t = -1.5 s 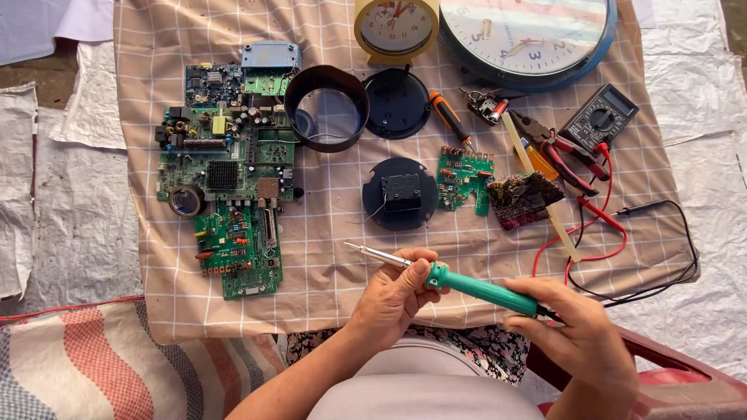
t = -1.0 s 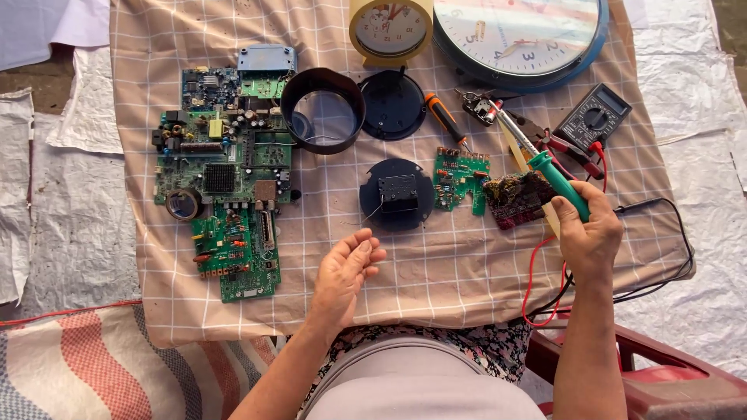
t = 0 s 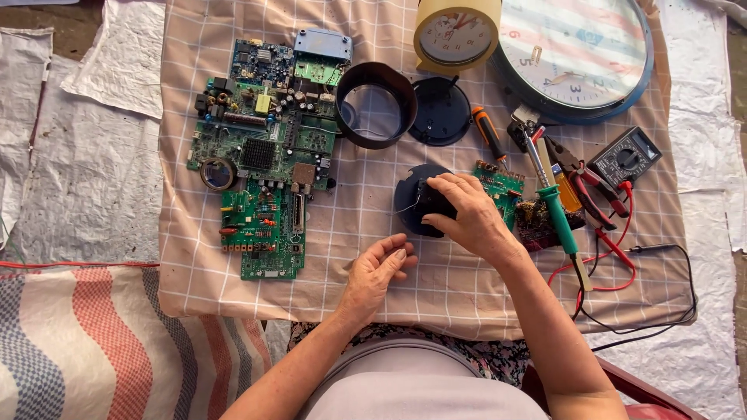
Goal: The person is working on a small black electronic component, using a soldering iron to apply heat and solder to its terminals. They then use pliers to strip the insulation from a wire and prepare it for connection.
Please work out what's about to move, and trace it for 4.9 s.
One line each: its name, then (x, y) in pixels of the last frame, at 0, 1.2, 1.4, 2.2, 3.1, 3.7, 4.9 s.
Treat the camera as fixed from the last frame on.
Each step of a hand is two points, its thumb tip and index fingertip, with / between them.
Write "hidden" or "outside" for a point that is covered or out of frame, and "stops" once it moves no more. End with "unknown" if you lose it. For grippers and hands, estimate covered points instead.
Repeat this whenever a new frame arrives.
round dark clock dial plate: (425, 201) (428, 223) (427, 222) (417, 221) (410, 219) (412, 221) (412, 214)
small black clock movement box with wire: (433, 199) hidden hidden (429, 212) (431, 222) (438, 205) (480, 208)
left hand: (403, 251)/(404, 236) (462, 260)/(403, 187) (459, 259)/(403, 185) (439, 210)/(408, 177) (418, 203)/(425, 218) (397, 205)/(418, 201) (376, 187)/(414, 174)
right hand: (423, 219)/(428, 178) (443, 223)/(432, 208) (443, 222)/(431, 208) (435, 218)/(437, 192) (417, 219)/(427, 193) (433, 208)/(440, 184) (496, 198)/(485, 185)

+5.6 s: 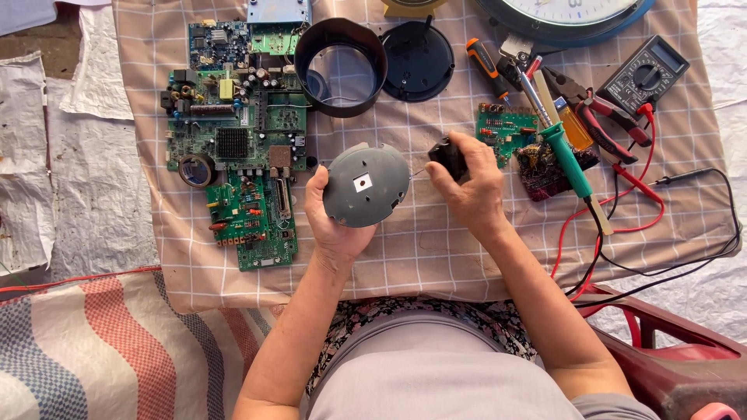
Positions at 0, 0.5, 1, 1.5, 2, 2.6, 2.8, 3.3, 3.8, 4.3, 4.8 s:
round dark clock dial plate: (365, 184) (379, 194) (453, 176) (469, 175) (474, 184) (412, 188) (418, 165) (414, 48) (403, 47) stops
small black clock movement box with wire: (447, 159) (449, 135) (449, 135) (449, 135) (449, 135) (449, 135) (449, 135) (449, 135) (450, 139) (447, 131) (411, 143)
left hand: (322, 165)/(350, 158) (344, 167)/(358, 168) (364, 171)/(381, 141) (404, 186)/(410, 175) (385, 182)/(390, 178) (347, 202)/(347, 194) (349, 202)/(350, 196) (344, 202)/(348, 195) (351, 202)/(352, 195) (348, 197)/(349, 191) (350, 186)/(349, 172)
right hand: (429, 168)/(452, 134) (440, 176)/(446, 150) (474, 177)/(457, 171) (490, 181)/(476, 176) (499, 187)/(483, 181) (445, 181)/(434, 175) (458, 155)/(448, 145) (448, 61)/(449, 61) (435, 156)/(454, 117) (434, 153)/(449, 121) (412, 168)/(409, 136)

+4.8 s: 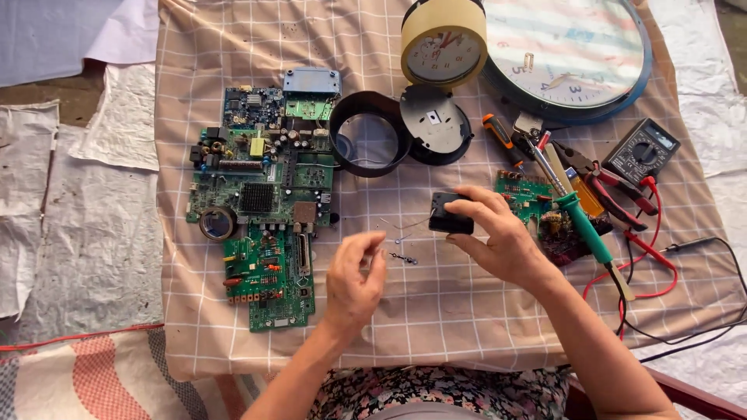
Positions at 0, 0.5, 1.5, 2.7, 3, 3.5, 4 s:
green-handled soldering iron: (570, 204) (570, 204) (570, 204) (582, 219) (530, 216) (456, 244) (467, 240)
small black clock movement box with wire: (451, 213) (451, 223) (438, 222) (409, 207) stops
left hand: (386, 253)/(386, 239) (430, 222)/(429, 205) (422, 215)/(418, 203) (418, 209)/(414, 200) (441, 238)/(434, 206) (407, 213)/(416, 216) (414, 218)/(423, 218)
right hand: (448, 237)/(447, 206) (468, 214)/(452, 226) (479, 210)/(480, 196) (569, 202)/(564, 179) (525, 208)/(512, 194) (478, 266)/(476, 261) (441, 273)/(449, 251)

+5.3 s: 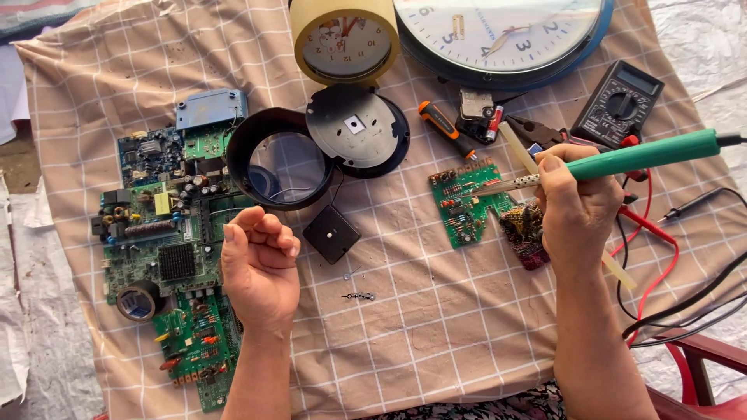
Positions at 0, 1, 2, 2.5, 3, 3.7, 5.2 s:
green-handled soldering iron: (578, 170) (545, 175) (515, 234) (507, 238) (507, 238) (515, 234) (547, 212)
small black clock movement box with wire: (331, 233) (338, 232) (356, 246) (356, 247) (355, 249) (355, 248) (352, 244)
left hand: (232, 230)/(259, 215) (364, 255)/(321, 204) (322, 232)/(372, 218) (319, 233)/(370, 219) (324, 244)/(358, 212) (322, 242)/(359, 213) (314, 233)/(356, 213)
right hand: (549, 162)/(542, 164) (544, 154)/(533, 162) (542, 232)/(507, 210) (529, 236)/(497, 215) (528, 236)/(495, 216) (542, 228)/(508, 209) (573, 196)/(540, 194)

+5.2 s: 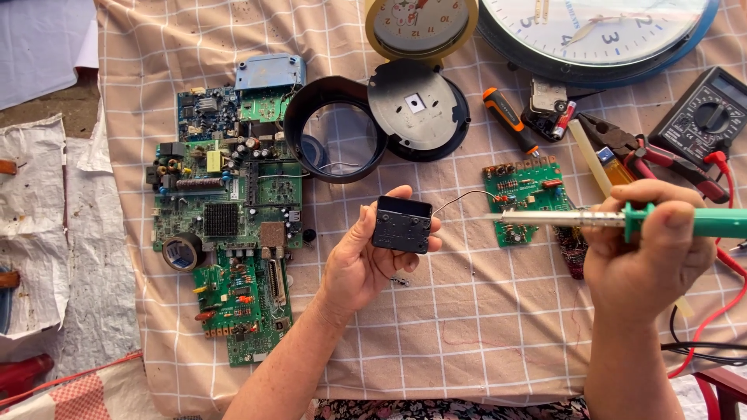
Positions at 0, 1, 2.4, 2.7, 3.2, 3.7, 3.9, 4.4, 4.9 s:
green-handled soldering iron: (636, 220) (586, 238) (634, 203) (622, 192) (638, 214) (584, 259) (579, 257) (571, 256) (566, 249)
left hand: (366, 209)/(409, 194) (387, 228)/(415, 199) (366, 219)/(397, 190) (365, 216)/(399, 191) (373, 219)/(402, 195) (378, 220)/(405, 193) (379, 221)/(406, 192) (387, 232)/(407, 194) (385, 229)/(402, 190)
right hand: (673, 205)/(624, 199) (605, 230)/(569, 214) (656, 178)/(627, 183) (634, 167)/(612, 170) (665, 197)/(635, 193) (606, 263)/(570, 235) (600, 260)/(567, 233) (591, 258)/(560, 229) (555, 264)/(556, 224)

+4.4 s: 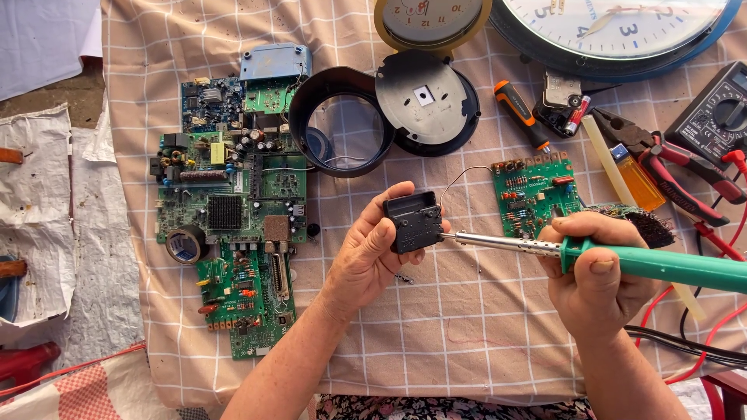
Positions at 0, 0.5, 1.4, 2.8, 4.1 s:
green-handled soldering iron: (580, 254) (575, 247) (631, 198) (588, 247) (587, 242)
right hand: (601, 257)/(568, 227) (564, 262)/(564, 222) (595, 175)/(607, 177) (569, 245)/(566, 222) (565, 242)/(560, 221)

